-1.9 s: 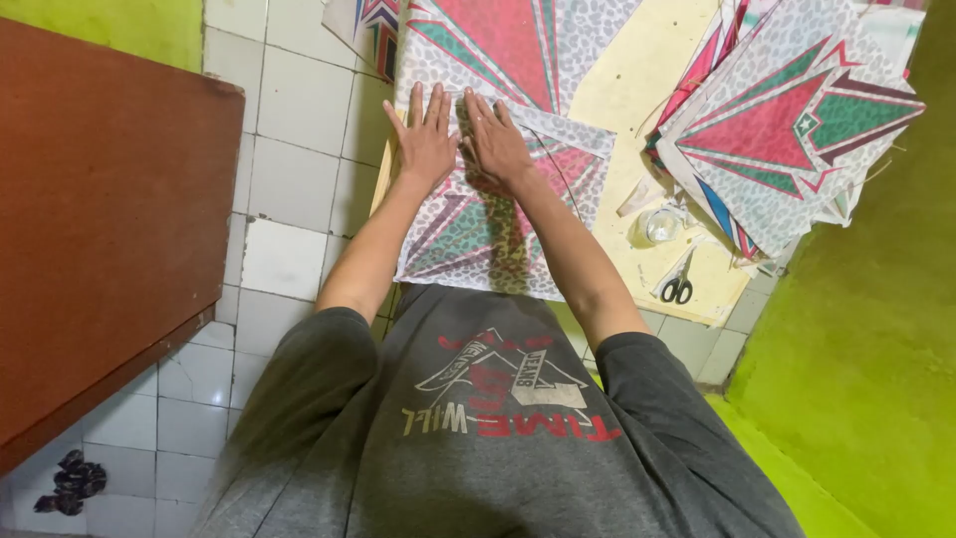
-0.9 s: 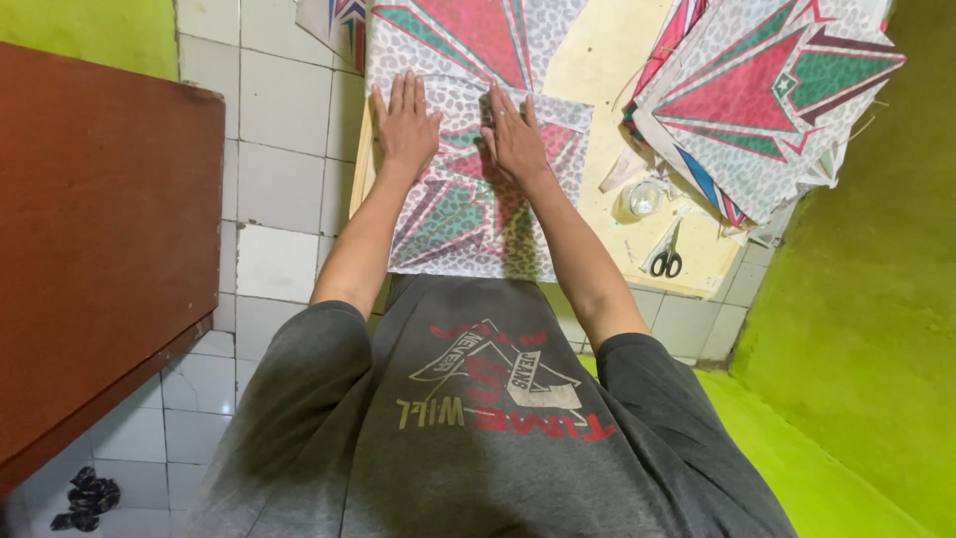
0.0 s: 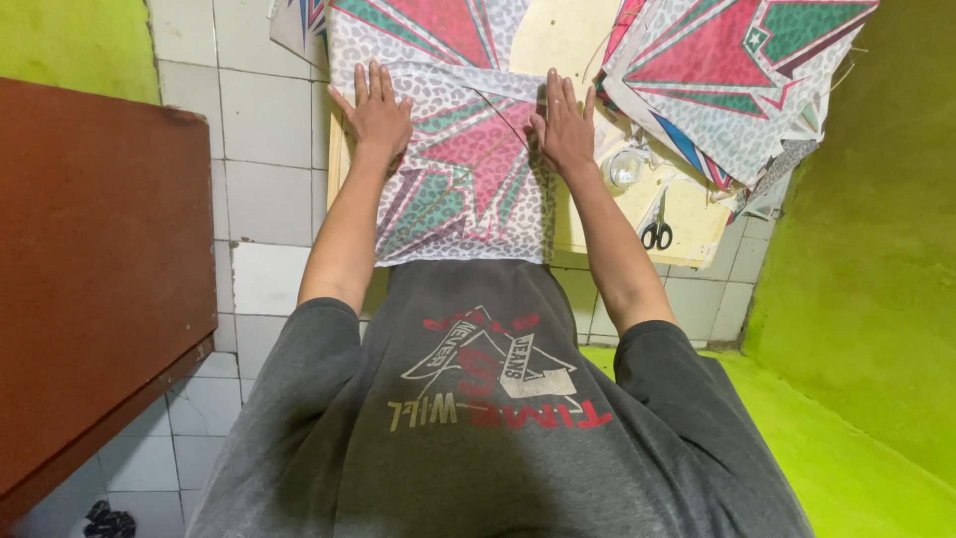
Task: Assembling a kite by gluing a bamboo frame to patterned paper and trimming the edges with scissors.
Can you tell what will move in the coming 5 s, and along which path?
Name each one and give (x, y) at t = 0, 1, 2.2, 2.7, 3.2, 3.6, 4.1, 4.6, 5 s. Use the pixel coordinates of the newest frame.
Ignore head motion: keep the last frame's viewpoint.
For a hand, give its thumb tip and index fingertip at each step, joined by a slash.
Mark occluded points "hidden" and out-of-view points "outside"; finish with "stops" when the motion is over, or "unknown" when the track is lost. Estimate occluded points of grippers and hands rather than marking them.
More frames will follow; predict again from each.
leopard-print paper kite with bamboo frame: (460, 164) (472, 164) (475, 152) (466, 151) (464, 149) (464, 150) (468, 156) (469, 156) (445, 125)
left hand: (407, 96)/(383, 65) (451, 74)/(469, 60) (480, 84)/(463, 39) (392, 89)/(373, 53) (419, 81)/(406, 42) (388, 82)/(385, 41) (367, 204)/(351, 202) (377, 249)/(368, 244) (345, 223)/(336, 215)
right hand: (529, 112)/(549, 72) (587, 169)/(618, 139) (552, 239)/(565, 214) (550, 214)/(563, 189) (549, 190)/(566, 161) (547, 190)/(566, 162) (557, 166)/(583, 140) (587, 127)/(583, 113) (641, 123)/(603, 100)

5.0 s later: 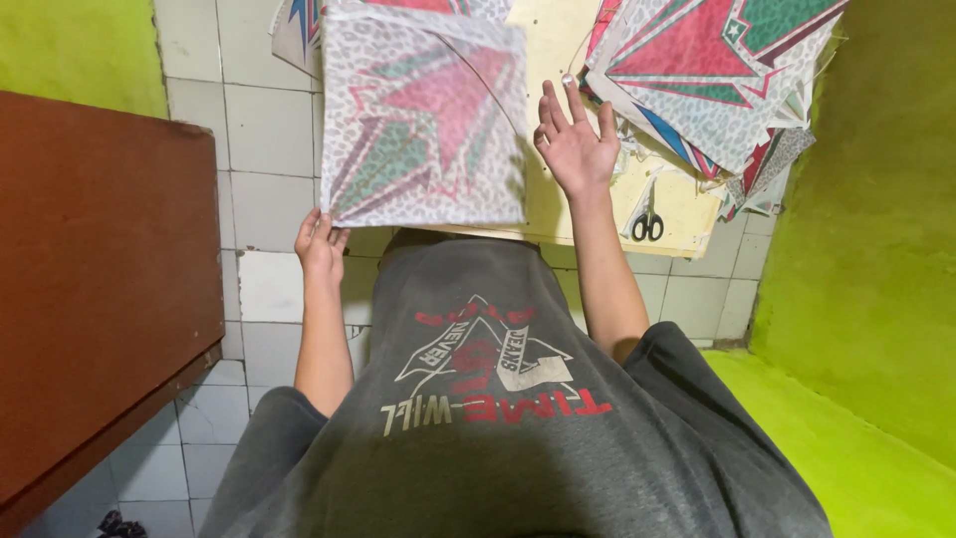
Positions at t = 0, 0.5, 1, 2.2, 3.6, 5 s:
leopard-print paper kite with bamboo frame: (426, 120) (415, 80) (444, 103) (439, 97) (448, 111) (436, 109)
left hand: (327, 215)/(320, 209) (391, 211)/(362, 189) (443, 235)/(438, 232) (330, 47)/(329, 41) (312, 71)/(316, 83) (363, 192)/(364, 186)
right hand: (606, 102)/(569, 83) (615, 121)/(584, 106) (553, 128)/(545, 119) (516, 200)/(526, 191) (463, 245)/(499, 219) (506, 141)/(513, 127)

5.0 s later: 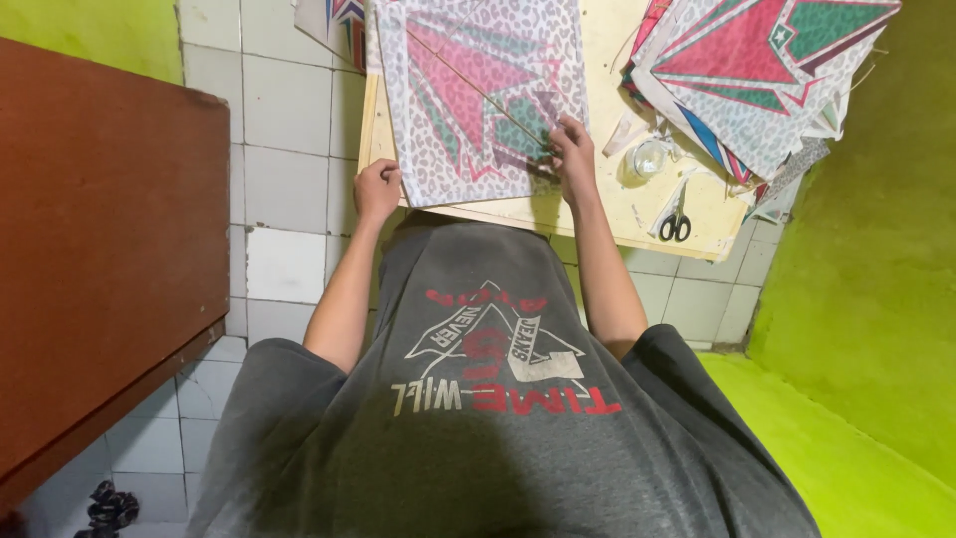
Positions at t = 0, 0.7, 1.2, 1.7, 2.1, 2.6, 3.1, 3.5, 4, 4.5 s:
leopard-print paper kite with bamboo frame: (482, 93) (500, 84) (499, 85) (498, 91) stops
left hand: (400, 173)/(400, 167) (436, 135)/(416, 107) (417, 151)/(424, 118) (409, 152)/(425, 151) (425, 162)/(432, 166) (429, 161)/(429, 162) (429, 164)/(428, 172) (427, 160)/(427, 165) (422, 170)/(423, 166) (423, 171)/(425, 162)
right hand: (553, 130)/(559, 117) (521, 134)/(525, 121) (501, 135)/(506, 122) (490, 144)/(498, 131) (493, 148)/(499, 134) (480, 150)/(486, 133) (477, 149)/(481, 132) (465, 151)/(468, 136) (455, 153)/(437, 161) (456, 153)/(429, 164)

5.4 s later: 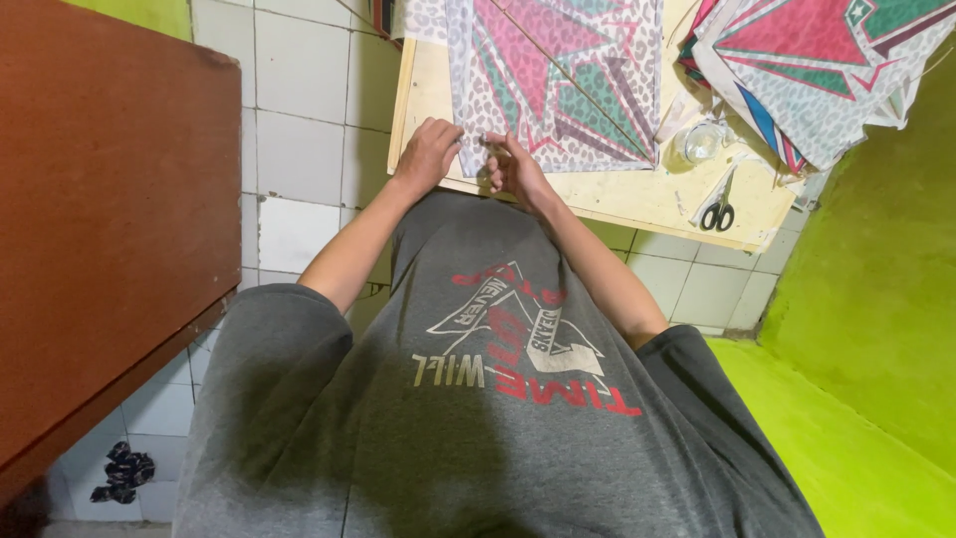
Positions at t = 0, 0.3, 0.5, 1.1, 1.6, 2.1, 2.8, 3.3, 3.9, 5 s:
left hand: (458, 146)/(463, 134) (454, 156)/(464, 141) (451, 161)/(464, 141) (464, 168)/(471, 137) (466, 144)/(474, 112) (422, 72)/(479, 43) (456, 53)/(473, 38) outside outside outside
right hand: (508, 130)/(485, 136) (497, 135)/(499, 118) (495, 133)/(498, 113) (497, 132)/(503, 107) (499, 129)/(508, 104) (503, 122)/(508, 98) (504, 118)/(512, 94) (505, 111)/(514, 86) (508, 98)/(516, 75) outside

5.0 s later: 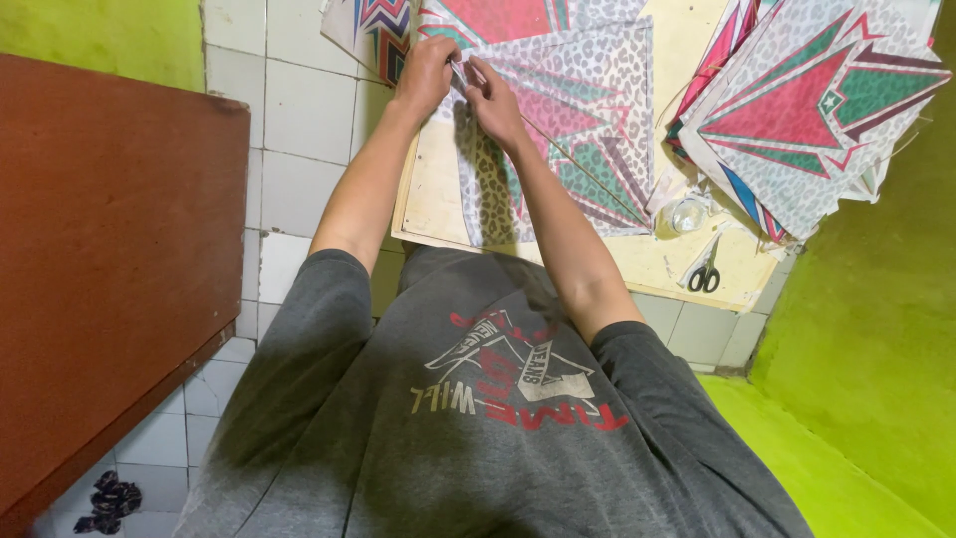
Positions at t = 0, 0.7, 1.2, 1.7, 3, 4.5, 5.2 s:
leopard-print paper kite with bamboo frame: (553, 138) (552, 139) (553, 138) (564, 151) (570, 172) (552, 154) (555, 146)
black-handled scissors: (707, 272) (707, 272) (707, 272) (714, 275) (707, 303) (573, 185) (582, 169)
left hand: (444, 63)/(455, 62) (449, 64)/(457, 52) (451, 74)/(469, 59) (457, 100)/(464, 73) (474, 191)/(464, 173) (479, 139)/(489, 135) (437, 79)/(459, 57)
right hand: (468, 88)/(468, 55) (481, 86)/(482, 58) (532, 140)/(540, 115) (694, 279)/(725, 274) (711, 318)/(739, 305) (569, 200)/(608, 162) (573, 185)/(615, 146)

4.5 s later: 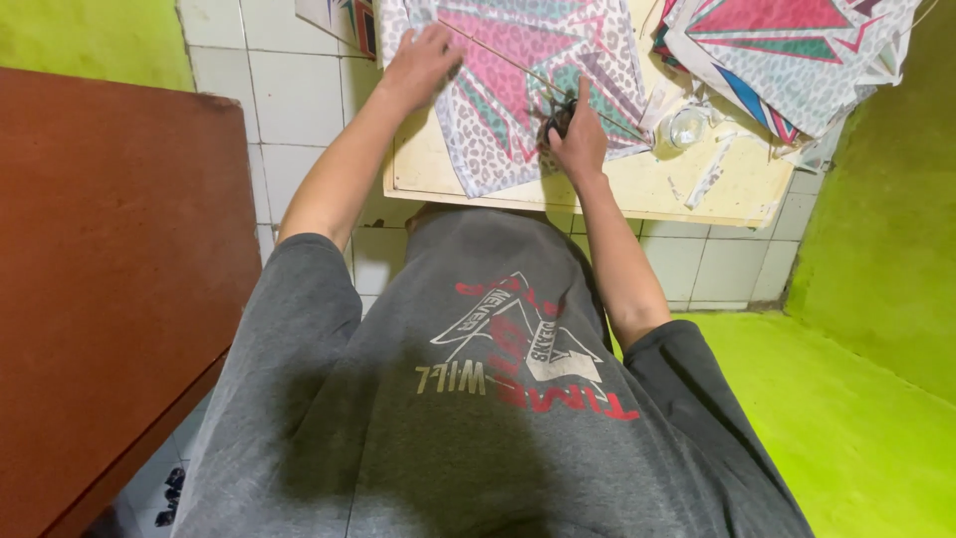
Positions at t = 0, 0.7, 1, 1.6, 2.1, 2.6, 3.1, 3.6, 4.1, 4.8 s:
leopard-print paper kite with bamboo frame: (526, 78) (529, 70) (517, 72) (506, 92) (500, 83) (518, 85) (516, 89) (518, 93) (533, 97) (542, 105)
black-handled scissors: (559, 115) (565, 92) (562, 92) (543, 94) (548, 92) (577, 124) (569, 178) (548, 192) (559, 192) (586, 199)
left hand: (447, 73)/(455, 67) (396, 19)/outside (382, 45)/(398, 26) (380, 112)/(379, 108) (379, 108)/(374, 105) (395, 114)/(389, 110) (440, 171)/(461, 142) (434, 142)/(451, 113) (469, 154)/(483, 141) (484, 164)/(487, 136)
right hand: (551, 126)/(586, 75) (554, 110)/(591, 57) (552, 107)/(588, 55) (534, 110)/(562, 52) (542, 110)/(563, 49) (556, 129)/(595, 83) (548, 191)/(568, 139) (543, 201)/(546, 148) (547, 199)/(560, 149) (584, 212)/(595, 176)

